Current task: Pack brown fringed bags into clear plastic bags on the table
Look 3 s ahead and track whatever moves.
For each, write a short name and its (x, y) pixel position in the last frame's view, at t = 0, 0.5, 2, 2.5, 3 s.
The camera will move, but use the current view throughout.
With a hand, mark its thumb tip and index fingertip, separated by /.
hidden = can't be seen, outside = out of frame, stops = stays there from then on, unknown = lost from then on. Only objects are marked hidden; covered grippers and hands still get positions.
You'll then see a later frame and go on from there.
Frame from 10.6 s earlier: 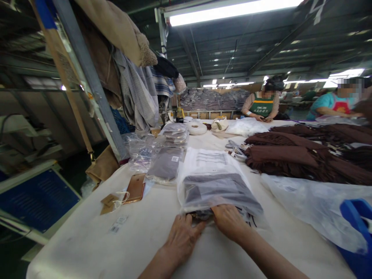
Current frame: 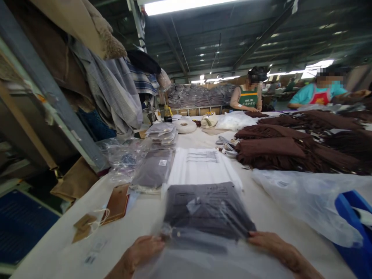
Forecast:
brown fringed bag: (206, 211) (205, 219) hidden hidden (203, 214)
right hand: (266, 267)/(251, 245) (245, 225)/(250, 241) outside outside (274, 260)/(280, 276)

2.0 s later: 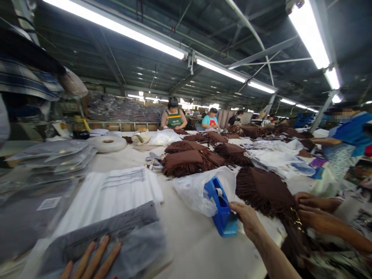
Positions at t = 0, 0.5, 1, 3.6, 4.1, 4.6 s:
brown fringed bag: hidden hidden (113, 254) hidden hidden (103, 255)
clear plastic bag: hidden hidden (110, 264) hidden hidden (97, 265)
right hand: (230, 204)/(230, 211) (234, 230)/(234, 234) (164, 258)/(170, 269) (240, 231)/(237, 235) (231, 250)/(235, 251) outside

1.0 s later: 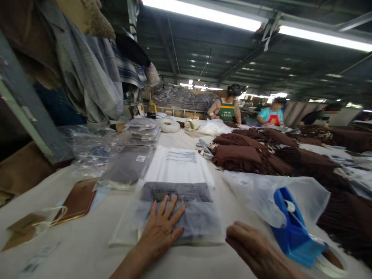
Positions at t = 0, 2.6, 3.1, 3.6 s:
right hand: (230, 239)/(233, 251) (330, 268)/(317, 268) (308, 278)/outside (169, 222)/(176, 232)

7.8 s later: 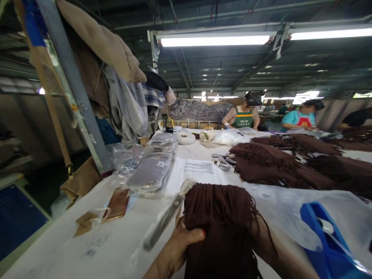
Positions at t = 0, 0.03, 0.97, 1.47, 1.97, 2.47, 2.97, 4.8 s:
brown fringed bag with wrapped strap: (220, 231) (220, 232) (214, 234) (201, 238) (214, 243) (238, 252) (223, 227) (200, 244)
left hand: (208, 239)/(209, 214) (210, 247)/(211, 218) (217, 264)/(215, 236) (205, 252)/(203, 237) (196, 269)/(199, 234) (182, 222)/(200, 224) (167, 205)/(183, 206) (198, 265)/(208, 250)

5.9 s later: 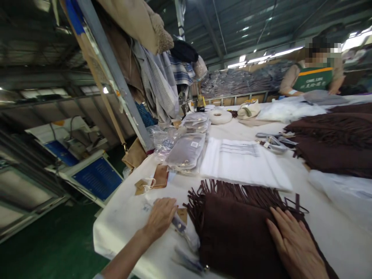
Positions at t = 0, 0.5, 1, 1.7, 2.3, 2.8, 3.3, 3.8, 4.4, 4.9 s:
brown fringed bag with wrapped strap: (244, 234) (243, 233) (242, 236) (243, 235) (242, 232) (234, 229) (245, 228) (243, 225) (247, 231) (243, 229)
left hand: (174, 205)/(176, 204) (194, 239)/(193, 233) (180, 223)/(181, 229) (198, 253)/(194, 261) (200, 240)/(211, 255) (196, 221)/(211, 223) (234, 234)/(220, 201) outside/(260, 224) (213, 215)/(216, 205) (273, 268)/(278, 244)

